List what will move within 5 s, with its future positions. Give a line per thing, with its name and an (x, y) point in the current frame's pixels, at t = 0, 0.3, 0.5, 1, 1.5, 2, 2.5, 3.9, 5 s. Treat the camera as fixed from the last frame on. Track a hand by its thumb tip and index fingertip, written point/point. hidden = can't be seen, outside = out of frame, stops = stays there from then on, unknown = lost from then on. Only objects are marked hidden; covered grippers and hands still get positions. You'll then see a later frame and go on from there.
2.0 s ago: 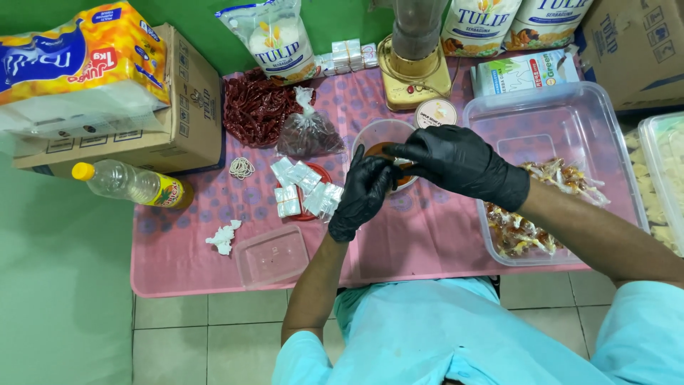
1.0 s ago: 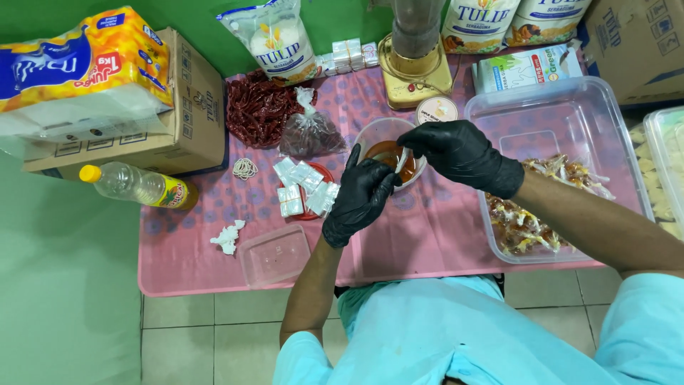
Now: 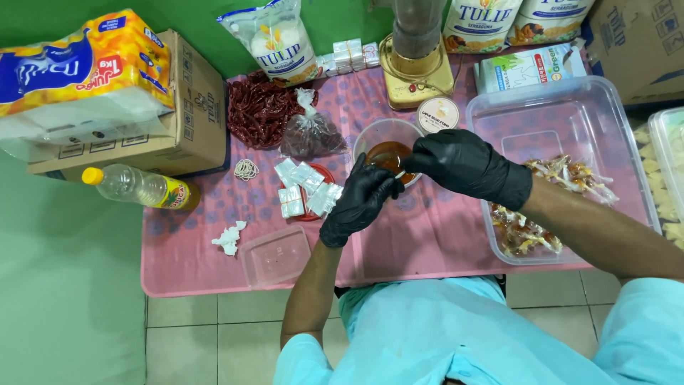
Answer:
small plastic bag of chili oil: (397, 176) (401, 178) (398, 172) (393, 152) (405, 126) (388, 123) (388, 134) (399, 153) (395, 155)
left hand: (398, 179)/(402, 187) (404, 179)/(403, 173) (397, 173)/(398, 182) (393, 156)/(394, 155) (393, 139)/(390, 128) (385, 114)/(377, 117) (387, 120)/(383, 115) (398, 143)/(394, 137) (391, 138)/(386, 133)
right hand: (410, 161)/(411, 159) (414, 175)/(411, 172) (411, 160)/(409, 159) (399, 138)/(402, 138) (395, 117)/(391, 119) (388, 129)/(387, 128) (393, 127)/(397, 123) (394, 141)/(391, 137) (398, 140)/(401, 141)

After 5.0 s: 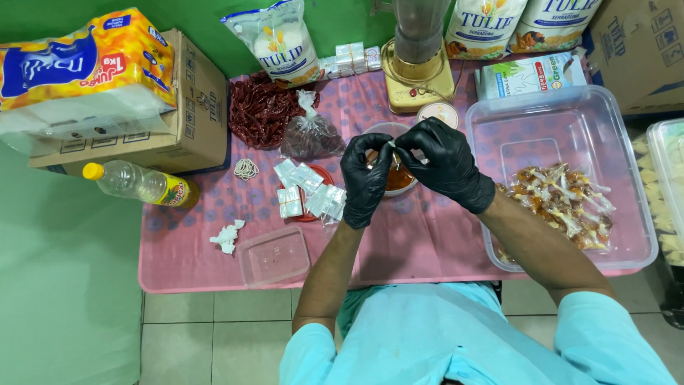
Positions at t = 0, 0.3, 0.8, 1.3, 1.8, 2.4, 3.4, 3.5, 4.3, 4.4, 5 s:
left hand: (391, 142)/(386, 137) (391, 145)/(387, 140) (394, 145)/(389, 139) (393, 144)/(393, 139) (392, 142)/(389, 132) (399, 153)/(390, 142) (393, 148)/(389, 139) (397, 153)/(387, 143) (395, 157)/(387, 145) (396, 155)/(388, 144) (396, 156)/(390, 153)
right hand: (398, 144)/(401, 145) (397, 144)/(399, 143) (395, 142)/(397, 139) (399, 134)/(396, 134) (395, 140)/(396, 137) (396, 137)/(396, 134) (398, 134)/(395, 133) (398, 134)/(396, 132) (402, 138)/(400, 138) stops

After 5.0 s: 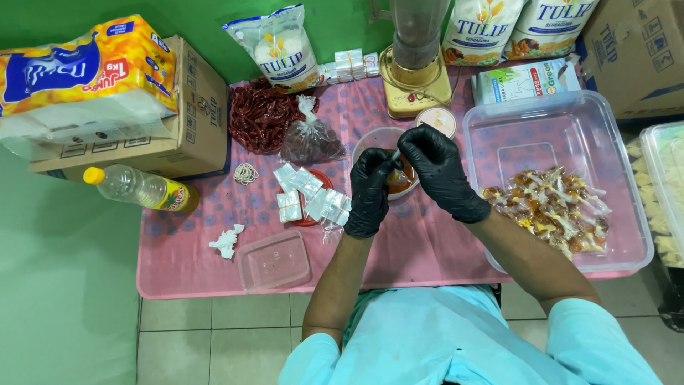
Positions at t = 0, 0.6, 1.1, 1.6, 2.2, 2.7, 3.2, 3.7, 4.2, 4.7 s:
small plastic bag of chili oil: (398, 172) (398, 175) (401, 172) (402, 182) (402, 186) (469, 167) hidden hidden hidden hidden
left hand: (395, 159)/(389, 156) (395, 161)/(391, 155) (397, 161)/(394, 159) (400, 171)/(397, 161) (402, 179)/(396, 169) (386, 176)/(390, 163) (317, 194)/(320, 186) (314, 194)/(315, 188) (308, 197)/(310, 191) (344, 202)/(350, 200)
right hand: (401, 140)/(400, 138) (398, 142)/(397, 141) (403, 135)/(402, 137) (406, 143)/(405, 144) (407, 149)/(406, 149) (506, 149)/(503, 148) (605, 161)/(602, 161) (588, 170)/(586, 166) (572, 175)/(571, 173) (539, 173)/(536, 173)

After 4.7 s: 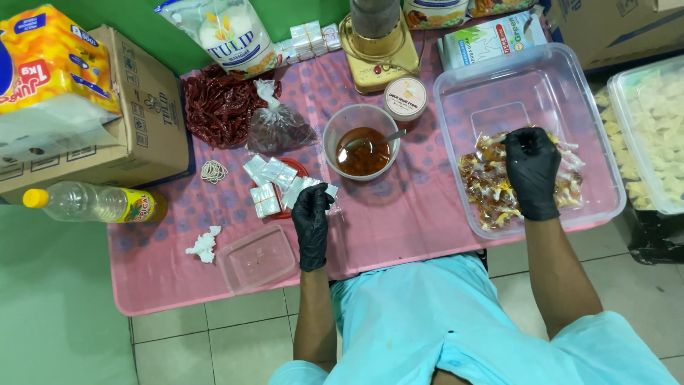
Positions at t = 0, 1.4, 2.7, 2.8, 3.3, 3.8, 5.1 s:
small empty clear plastic bag: hidden hidden (338, 175) (349, 167) (356, 153) (373, 144) (350, 186)
small empty clear plastic bag: hidden hidden (325, 179) (327, 178) (336, 195) (310, 202) hidden
left hand: (319, 192)/(325, 188) (310, 196)/(306, 194) (309, 178)/(310, 176) (312, 177)/(315, 176) (328, 189)/(322, 184) (298, 190)/(293, 185) (354, 203)/(328, 151)
right hand: (513, 137)/(511, 138) (419, 184)/(416, 177) (345, 178)/(338, 155) (339, 173)/(341, 163) (356, 148)/(358, 151) (384, 119)/(382, 124) (340, 184)/(352, 179)

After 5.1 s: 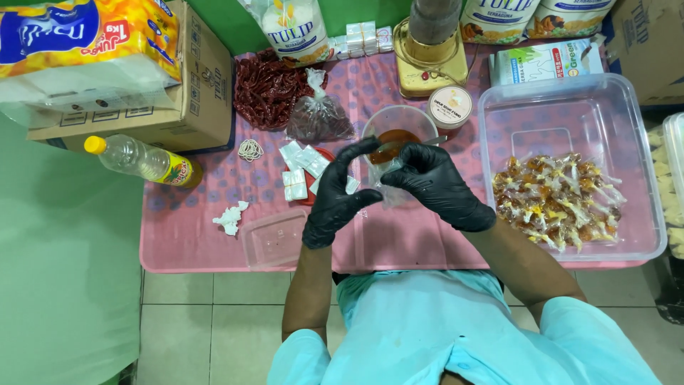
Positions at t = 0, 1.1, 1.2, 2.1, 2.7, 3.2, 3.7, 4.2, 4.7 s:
small empty clear plastic bag: (389, 178) (380, 177) (381, 180) (455, 110) (405, 149) (414, 156) stops
left hand: (391, 195)/(372, 141) (392, 190)/(376, 147) (371, 173)/(368, 167) (336, 169)/(311, 155) (395, 139)/(395, 131) (412, 146)/(413, 150) (407, 137)/(408, 141) (409, 135)/(408, 134) (412, 137)/(418, 136)
right hand: (380, 174)/(392, 171) (388, 170)/(391, 177) (387, 176)/(391, 182) (476, 86)/(472, 89) (421, 125)/(419, 120) (419, 129)/(419, 141) (421, 127)/(420, 120) (430, 122)/(429, 121) (414, 137)/(419, 132)

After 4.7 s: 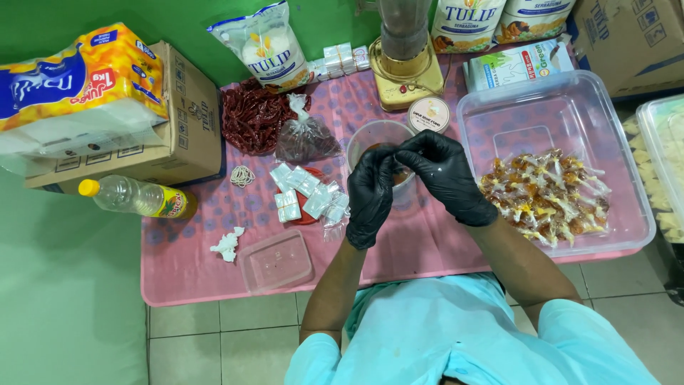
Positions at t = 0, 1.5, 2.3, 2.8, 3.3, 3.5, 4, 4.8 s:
left hand: (391, 152)/(396, 150) (390, 161)/(390, 162) (384, 164)/(381, 149) (375, 165)/(384, 175) (383, 162)/(385, 164) (377, 161)/(385, 170) (372, 170)/(374, 165) (372, 168)/(374, 165)
right hand: (393, 151)/(398, 146) (401, 149)/(399, 148) (398, 155)/(396, 158) (411, 144)/(397, 162) (410, 139)/(396, 137) (387, 165)/(387, 158) (392, 150)/(389, 159) (408, 136)/(390, 156)

